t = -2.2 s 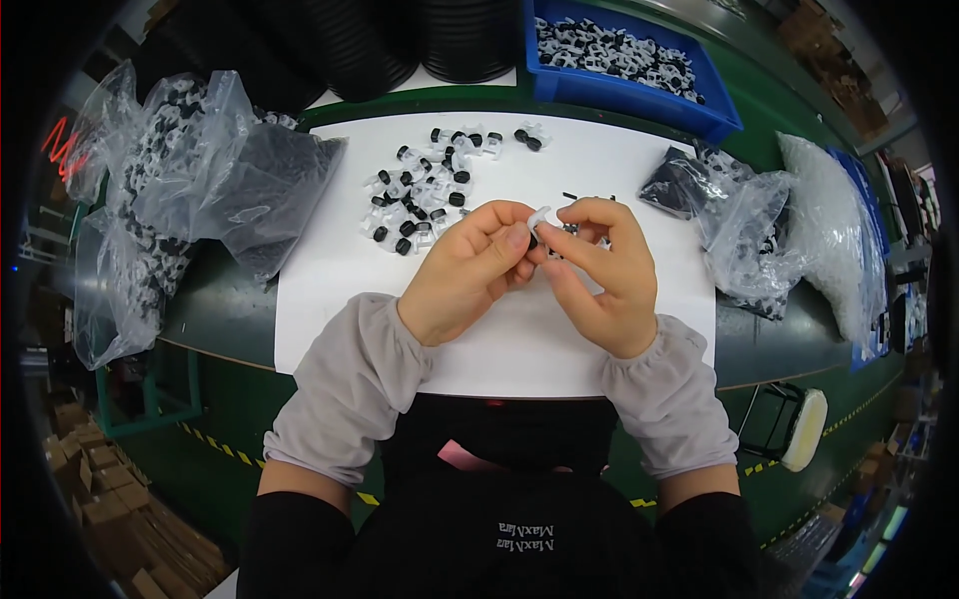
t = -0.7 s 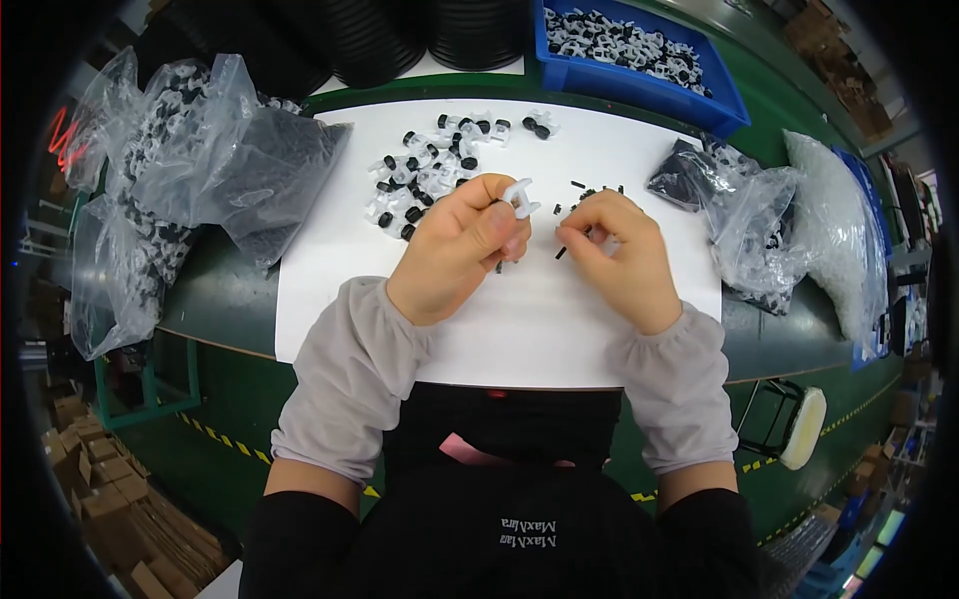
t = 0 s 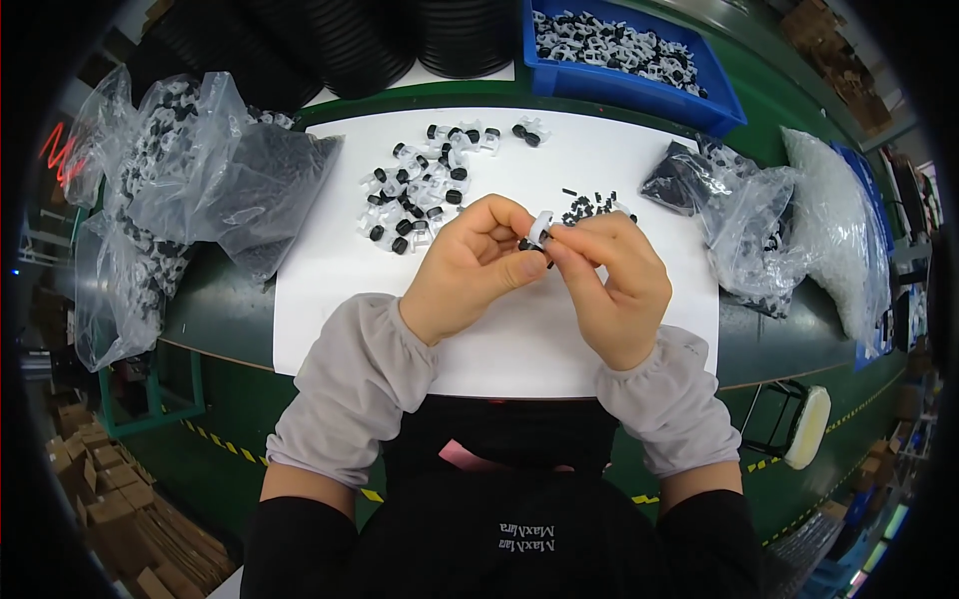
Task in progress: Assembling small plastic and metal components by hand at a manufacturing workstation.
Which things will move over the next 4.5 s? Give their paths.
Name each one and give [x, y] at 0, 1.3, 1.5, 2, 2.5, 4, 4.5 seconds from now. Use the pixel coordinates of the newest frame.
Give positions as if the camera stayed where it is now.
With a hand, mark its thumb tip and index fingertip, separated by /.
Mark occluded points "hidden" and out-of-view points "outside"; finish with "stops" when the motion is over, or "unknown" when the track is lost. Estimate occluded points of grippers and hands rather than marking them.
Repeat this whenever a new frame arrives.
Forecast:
white plastic clip with black roller: [451, 195] hidden hidden hidden hidden [516, 199] [524, 203]
small grey metal pin: hidden [498, 212] [504, 211] [524, 208] [542, 198] [526, 214] hidden
left hand: [541, 259]/[530, 231] [463, 199]/[456, 189] [462, 194]/[456, 183] [510, 223]/[510, 203] [498, 214]/[488, 220] [507, 204]/[513, 188] [500, 205]/[515, 199]
right hand: [563, 249]/[563, 232] [534, 211]/[531, 204] [511, 214]/[514, 206] [532, 206]/[535, 206] [548, 203]/[549, 196] [542, 223]/[547, 213] [542, 224]/[543, 212]

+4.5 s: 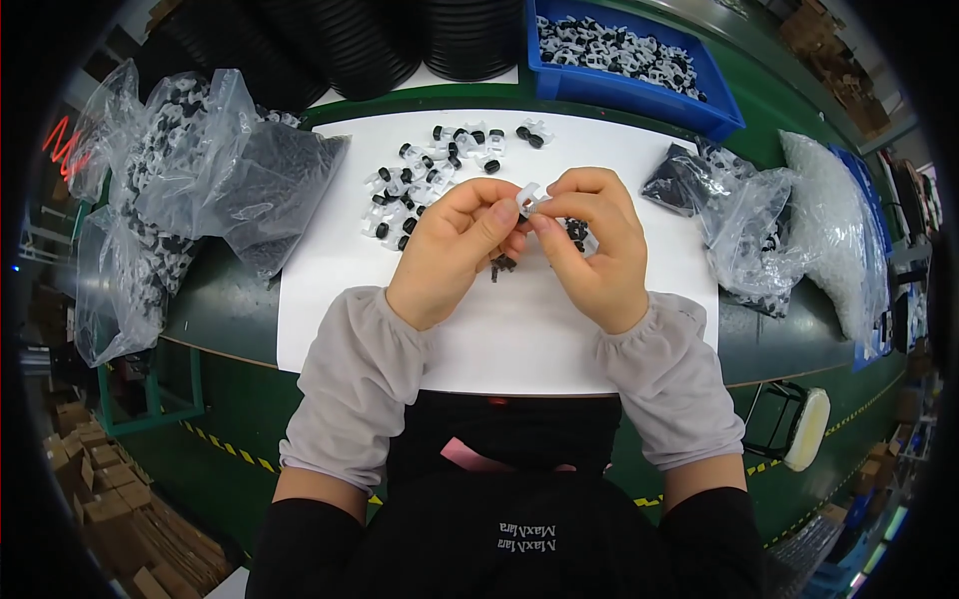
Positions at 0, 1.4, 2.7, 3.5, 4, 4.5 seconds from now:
white plastic clip with black roller: [529, 202] [484, 181] [531, 218] [556, 190] hidden hidden
white plastic clip with black roller: [491, 163] [491, 163] [491, 163] [491, 163] [492, 169] [462, 169]
left hand: [506, 204]/[520, 199] [467, 185]/[491, 188] [522, 237]/[517, 222] [474, 174]/[471, 171] [457, 167]/[454, 163] [476, 179]/[463, 169]
right hand: [546, 223]/[547, 211] [568, 215]/[566, 201] [550, 231]/[553, 223] [585, 164]/[577, 175] [503, 176]/[496, 157] [522, 188]/[515, 180]

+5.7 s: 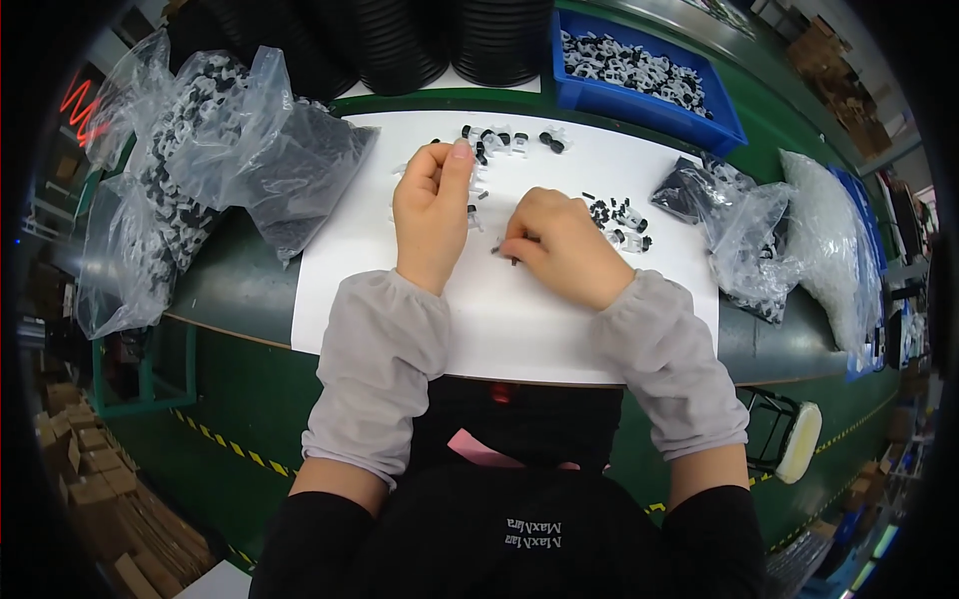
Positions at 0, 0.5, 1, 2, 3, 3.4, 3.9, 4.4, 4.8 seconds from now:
white plastic clip with black roller: hidden [525, 185] [546, 188] [528, 168] [531, 185] [544, 190] [543, 186] [629, 106] hidden
left hand: [459, 147]/[468, 162] [507, 172]/[516, 182] [521, 184]/[541, 198] [511, 182]/[520, 180] [507, 194]/[527, 196] [531, 206]/[533, 199] [529, 204]/[522, 194] [492, 160]/[493, 169] [523, 145]/[515, 129]
right hand: [510, 249]/[516, 239] [555, 207]/[555, 192] [561, 205]/[556, 191] [557, 227]/[546, 173] [606, 204]/[610, 204] [551, 211]/[558, 202] [570, 200]/[562, 184] [647, 123]/[632, 121] [615, 166]/[614, 160]

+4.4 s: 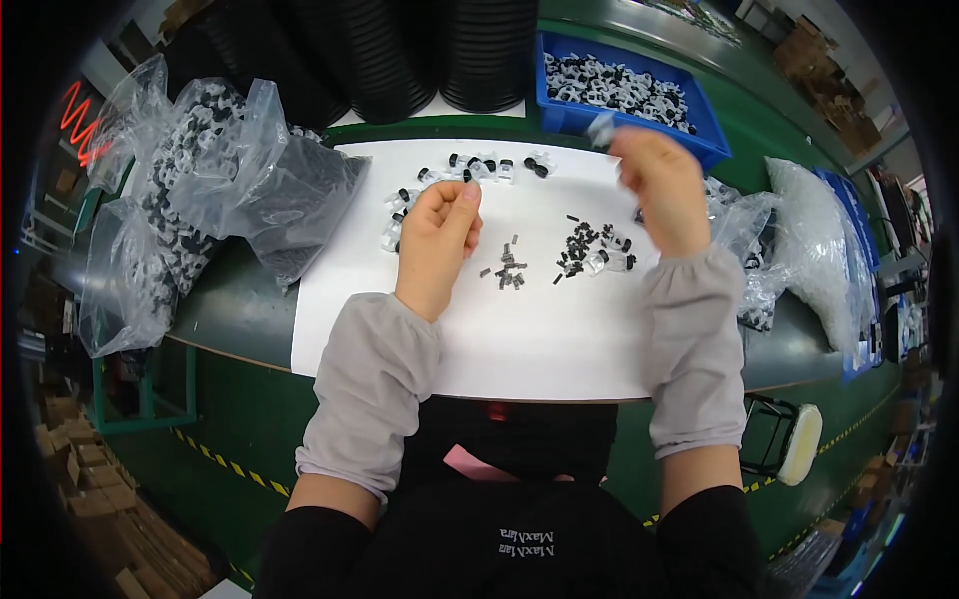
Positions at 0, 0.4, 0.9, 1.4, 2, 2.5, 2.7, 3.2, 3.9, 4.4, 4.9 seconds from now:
white plastic clip with black roller: [505, 168] [506, 164] [507, 158] [530, 198] [563, 201] [564, 203] [554, 192] [552, 189] [509, 158] [525, 170] [536, 191]
left hand: [476, 190]/[478, 198] [507, 172]/[499, 156] [500, 138]/[504, 151] [503, 160]/[532, 194] [543, 203]/[561, 194] [539, 202]/[557, 205] [535, 199]/[550, 199] [541, 201]/[545, 196] [493, 155]/[510, 166] [514, 174]/[525, 182] [528, 201]/[537, 197]
right hand: [623, 145]/[610, 144] [596, 188]/[595, 182] [522, 236]/[524, 234] [550, 226]/[554, 215] [572, 217]/[579, 207] [569, 224]/[573, 208] [561, 232]/[562, 203] [572, 236]/[557, 199] [595, 224]/[596, 220] [566, 255]/[563, 249] [571, 231]/[570, 225]

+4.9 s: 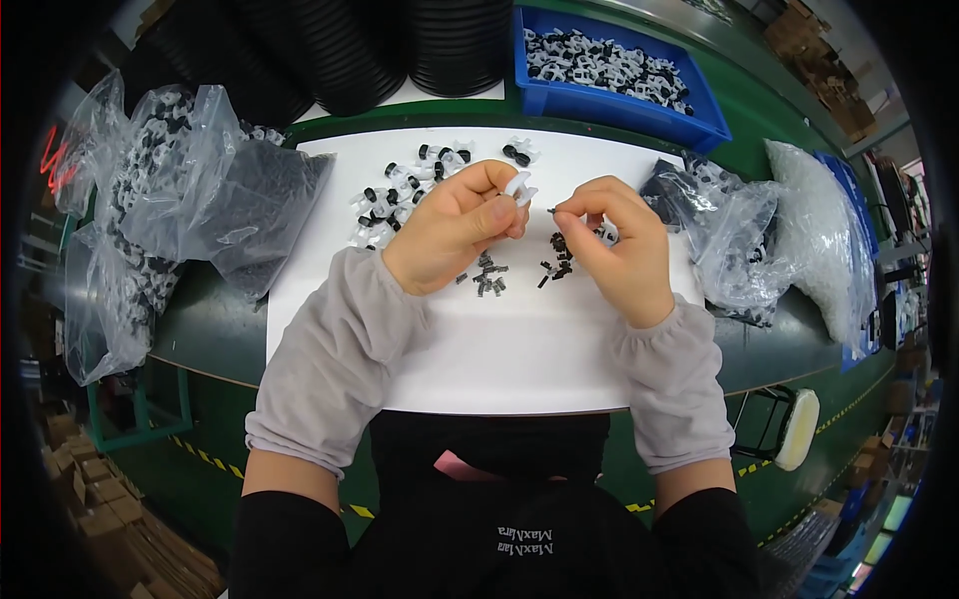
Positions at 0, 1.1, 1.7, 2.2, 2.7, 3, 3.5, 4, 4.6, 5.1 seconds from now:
white plastic clip with black roller: [518, 189] [547, 220] hidden hidden hidden hidden hidden hidden hidden hidden
white plastic clip with black roller: [463, 153] [463, 153] [473, 162] [490, 182] [508, 202] [510, 206] [513, 170] [510, 170] [513, 170] [528, 188]
left hand: [509, 200]/[520, 192] [526, 201]/[525, 189] [472, 173]/[472, 153] [466, 162]/[464, 156] [484, 210]/[485, 185] [503, 215]/[513, 188] [496, 156]/[513, 171] [497, 155]/[511, 167] [497, 155]/[512, 164] [511, 169]/[530, 181]
right hand: [561, 229]/[560, 222] [568, 225]/[563, 220] [588, 180]/[585, 172] [582, 219]/[583, 213] [577, 222]/[582, 217] [577, 223]/[580, 217] [557, 229]/[552, 219] [559, 273]/[565, 269] [539, 284]/[539, 275] [568, 216]/[568, 200]

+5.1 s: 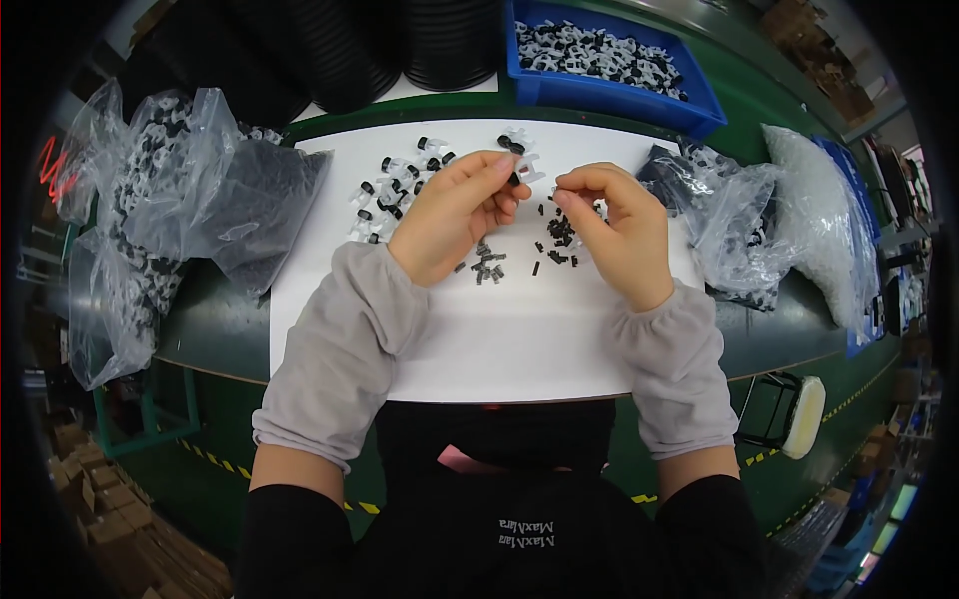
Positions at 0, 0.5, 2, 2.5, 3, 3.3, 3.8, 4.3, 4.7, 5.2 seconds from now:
white plastic clip with black roller: [521, 175] [545, 189] [495, 152] [517, 183] [534, 205] [539, 204] [536, 194] [534, 193] [580, 129] hidden
left hand: [504, 158]/[524, 170] [523, 175]/[543, 192] [479, 154]/[504, 163] [519, 200]/[521, 189] [544, 226]/[527, 198] [540, 224]/[529, 204] [526, 199]/[534, 191] [532, 202]/[534, 196] [440, 142]/[443, 121] [432, 160]/[436, 151]
right hand: [563, 202]/[562, 186] [554, 213]/[554, 193] [549, 214]/[549, 206] [559, 201]/[551, 185] [553, 215]/[568, 200] [555, 215]/[574, 199] [557, 205]/[551, 200] [552, 204]/[548, 205] [604, 135]/[593, 140] [593, 168]/[592, 168]

